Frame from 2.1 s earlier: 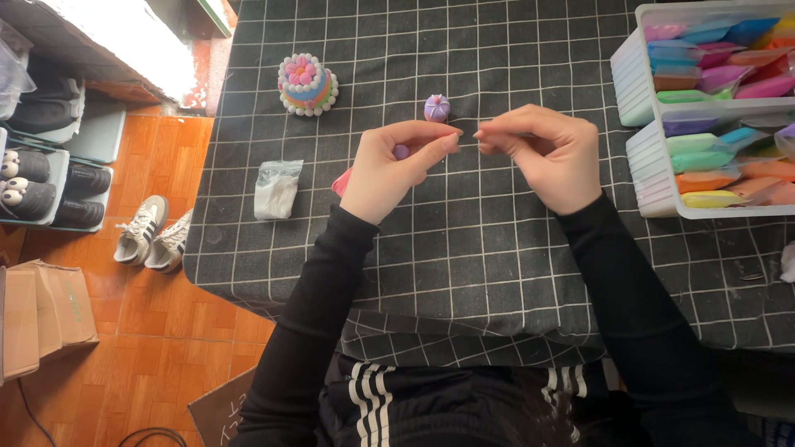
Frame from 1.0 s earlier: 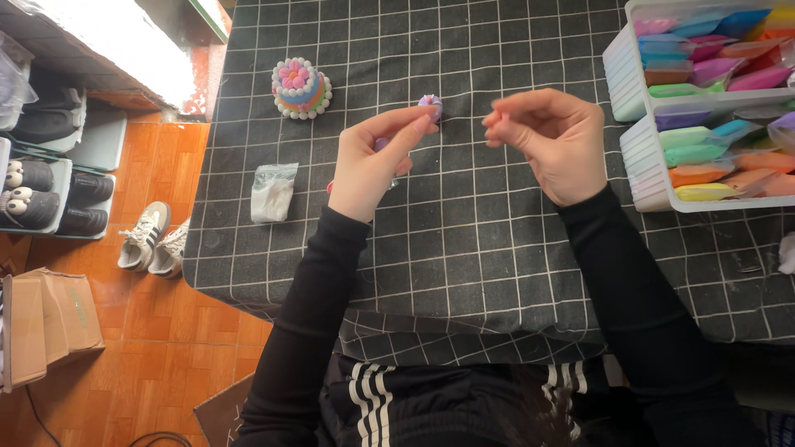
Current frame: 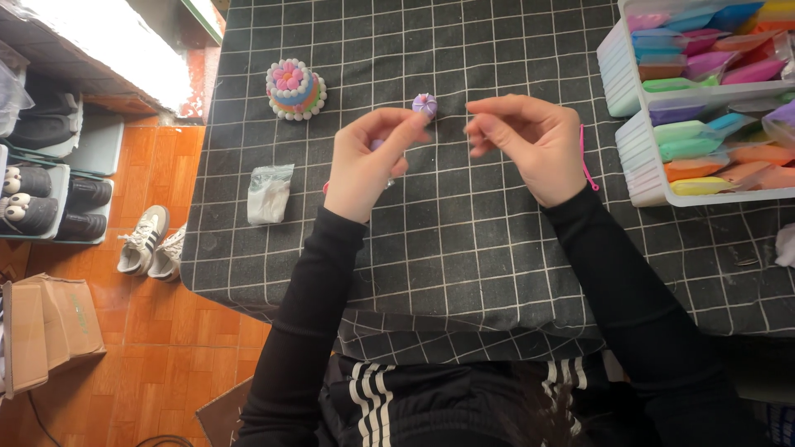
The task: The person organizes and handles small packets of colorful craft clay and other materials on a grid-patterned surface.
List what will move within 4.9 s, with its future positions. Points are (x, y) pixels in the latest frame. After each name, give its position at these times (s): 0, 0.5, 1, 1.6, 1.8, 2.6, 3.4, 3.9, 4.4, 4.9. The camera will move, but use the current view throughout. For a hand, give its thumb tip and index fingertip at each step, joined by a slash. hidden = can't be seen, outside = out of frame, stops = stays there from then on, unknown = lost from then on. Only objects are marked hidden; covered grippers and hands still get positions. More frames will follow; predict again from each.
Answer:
small purple clay ball: (376, 144) (363, 142) (358, 141) (359, 141) (359, 141) (390, 154) (385, 152) (382, 152) (380, 148) (387, 153)
tiny pink clay bit: hidden hidden hidden hidden hidden hidden (447, 152) (464, 128) (458, 138) (450, 137)
left hand: (425, 120)/(428, 115) (403, 110)/(410, 113) (400, 109)/(407, 111) (400, 110)/(405, 111) (401, 111)/(406, 111) (440, 138)/(439, 145) (443, 149)/(444, 149) (430, 144)/(433, 133) (436, 132)/(431, 131) (445, 138)/(446, 139)
right hand: (474, 119)/(470, 113) (433, 106)/(439, 93) (417, 100)/(421, 98) (414, 109)/(419, 99) (428, 109)/(421, 99) (440, 149)/(439, 137) (444, 153)/(442, 149) (463, 135)/(460, 123) (458, 132)/(461, 131) (448, 147)/(453, 133)

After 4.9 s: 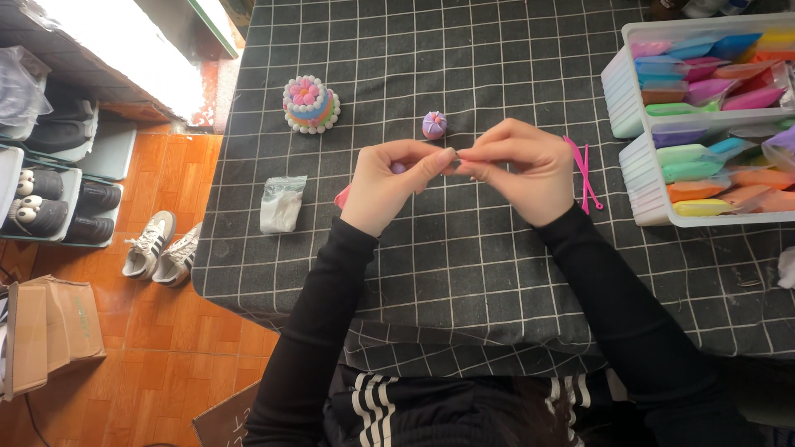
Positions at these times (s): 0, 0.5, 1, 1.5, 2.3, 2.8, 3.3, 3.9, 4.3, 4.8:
small purple and pink clay cupcake: (435, 125) (435, 125) (435, 125) (435, 125) (435, 125) (435, 125) (435, 125) (459, 125) (451, 128) (454, 130)
small purple clay ball: (399, 168) (394, 165) (390, 162) (386, 160) hidden hidden hidden (417, 127) hidden hidden
tiny pink clay bit: (460, 154) (456, 156) (463, 156) (469, 157) (490, 134) (504, 119) (512, 115) (522, 109) (528, 105) (534, 105)
left hand: (456, 155)/(456, 157) (453, 153)/(458, 174) (427, 130)/(444, 149) (382, 127)/(404, 109) (422, 138)/(414, 115) (435, 161)/(423, 90) (434, 147)/(441, 105) (467, 143)/(464, 101) (474, 140)/(458, 112) (482, 144)/(464, 123)
right hand: (457, 163)/(463, 151) (457, 160)/(456, 150) (476, 139)/(470, 135) (468, 145)/(468, 137) (493, 125)/(491, 115) (501, 124)/(497, 112) (508, 118)/(496, 106) (531, 104)/(519, 103) (536, 98)/(516, 92) (526, 107)/(517, 98)

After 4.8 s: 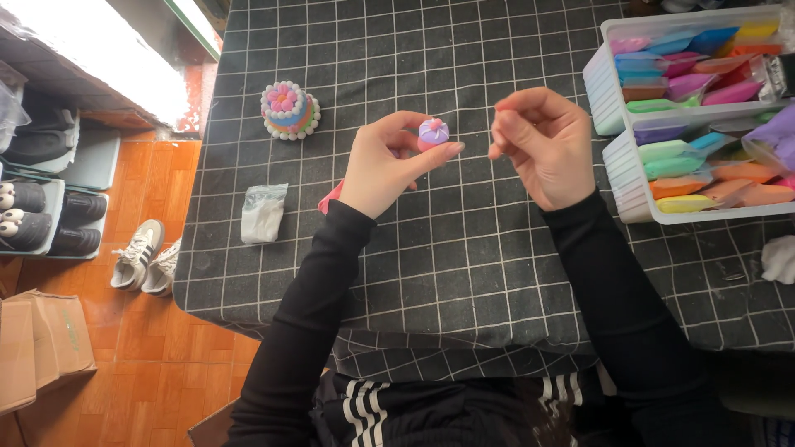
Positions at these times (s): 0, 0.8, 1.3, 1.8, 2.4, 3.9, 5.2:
small purple and pink clay cupcake: (434, 135) (449, 129) (453, 138) (453, 138) (454, 141) (451, 136) (417, 129)
tiny pink clay bit: (512, 108) (521, 108) (508, 113) (496, 117) (471, 130) (460, 125) (419, 119)
left hand: (461, 150)/(443, 128) (463, 149)/(449, 118) (469, 158)/(453, 131) (470, 158)/(452, 129) (469, 158)/(452, 129) (466, 152)/(448, 127) (424, 148)/(410, 121)
right hand: (505, 110)/(495, 102) (523, 100)/(504, 106) (504, 107)/(493, 96) (487, 121)/(492, 105) (470, 134)/(472, 120) (497, 131)/(473, 109) (481, 121)/(467, 118)

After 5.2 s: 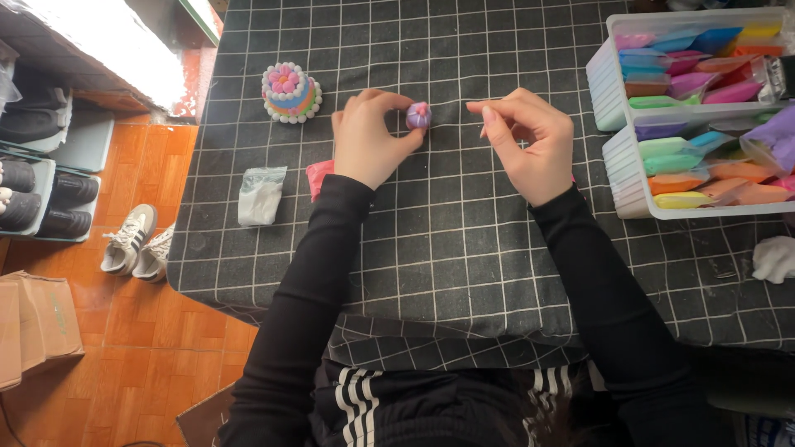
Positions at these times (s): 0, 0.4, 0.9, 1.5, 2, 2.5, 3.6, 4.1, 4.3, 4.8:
small purple and pink clay cupcake: (419, 117) (416, 117) (413, 117) (413, 118) (412, 117) (384, 101) stops
packet of pink clay: (320, 178) (320, 178) (320, 178) (320, 178) (320, 178) (320, 178) (320, 178) (320, 178) (346, 174) (376, 191)
small purple clay ball: hidden hidden hidden hidden hidden hidden hidden (435, 180) (441, 174) (448, 155)
left hand: (425, 136)/(412, 109) (426, 140)/(401, 109) (419, 130)/(407, 116) (415, 131)/(406, 115) (415, 127)/(403, 111) (393, 114)/(366, 82) (432, 182)/(424, 165) (380, 197)/(343, 137) (376, 195)/(344, 146) (411, 195)/(386, 151)
right hand: (485, 108)/(471, 105) (465, 119)/(452, 109) (425, 126)/(412, 95) (415, 138)/(407, 93) (425, 139)/(422, 80) (450, 122)/(458, 68) (424, 196)/(424, 188) (426, 187)/(421, 173) (430, 181)/(426, 165) (440, 163)/(436, 141)

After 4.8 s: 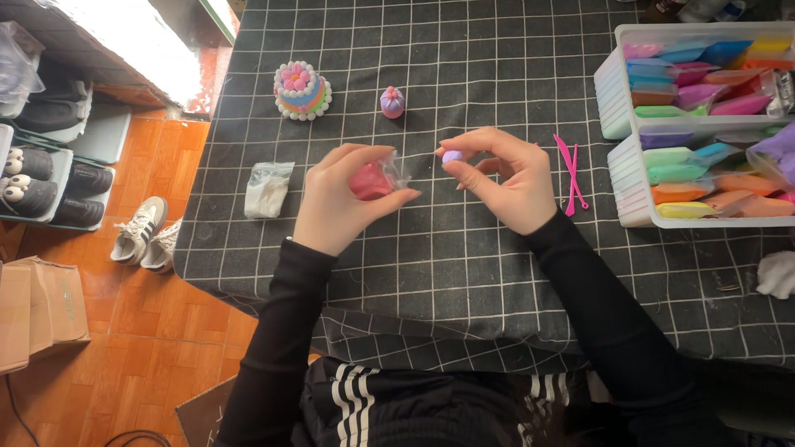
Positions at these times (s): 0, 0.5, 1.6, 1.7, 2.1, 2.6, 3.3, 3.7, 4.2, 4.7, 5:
packet of pink clay: (373, 180) (403, 190) (407, 192) (408, 192) (412, 196) (421, 205) (422, 207) (417, 199) (417, 190) (420, 190) (426, 175)
small purple clay ball: (452, 158) (469, 160) hidden hidden hidden (475, 194) (476, 192) (479, 192) (484, 186) (488, 180) (491, 176)
left hand: (415, 195)/(392, 151) (437, 209)/(412, 159) (432, 205)/(411, 171) (434, 208)/(413, 169) (433, 217)/(414, 166) (435, 224)/(418, 160) (435, 227)/(425, 166) (433, 220)/(420, 164) (437, 209)/(417, 167) (430, 200)/(416, 194) (416, 172)/(414, 176)
right hand: (444, 165)/(441, 144) (468, 157)/(452, 152) (427, 198)/(427, 193) (427, 196)/(428, 194) (423, 195)/(426, 190) (424, 186)/(424, 185) (423, 185)/(426, 186) (424, 187)/(427, 188) (431, 179)/(434, 187) (435, 172)/(442, 183) (437, 161)/(438, 170)

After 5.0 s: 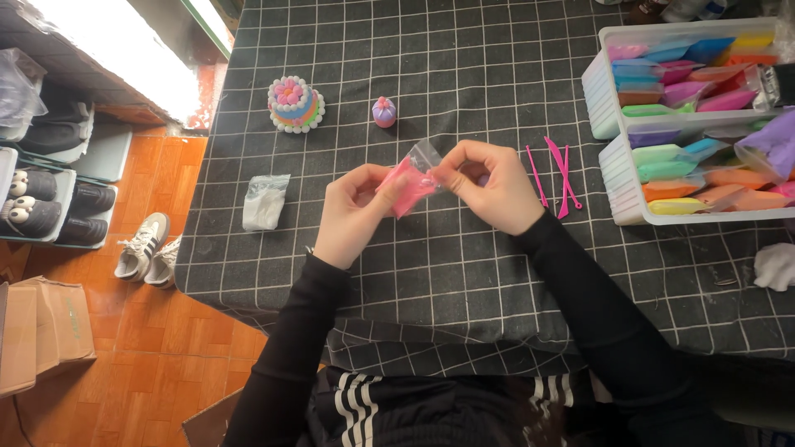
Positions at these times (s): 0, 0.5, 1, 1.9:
packet of pink clay: (411, 180) (409, 186) (556, 99) (705, 134)
left hand: (410, 178)/(409, 182) (433, 210)/(419, 194) (443, 227)/(436, 196) (433, 223)/(440, 216)
right hand: (430, 166)/(431, 175) (424, 182)/(428, 185) (597, 100)/(588, 103) (768, 118)/(703, 135)

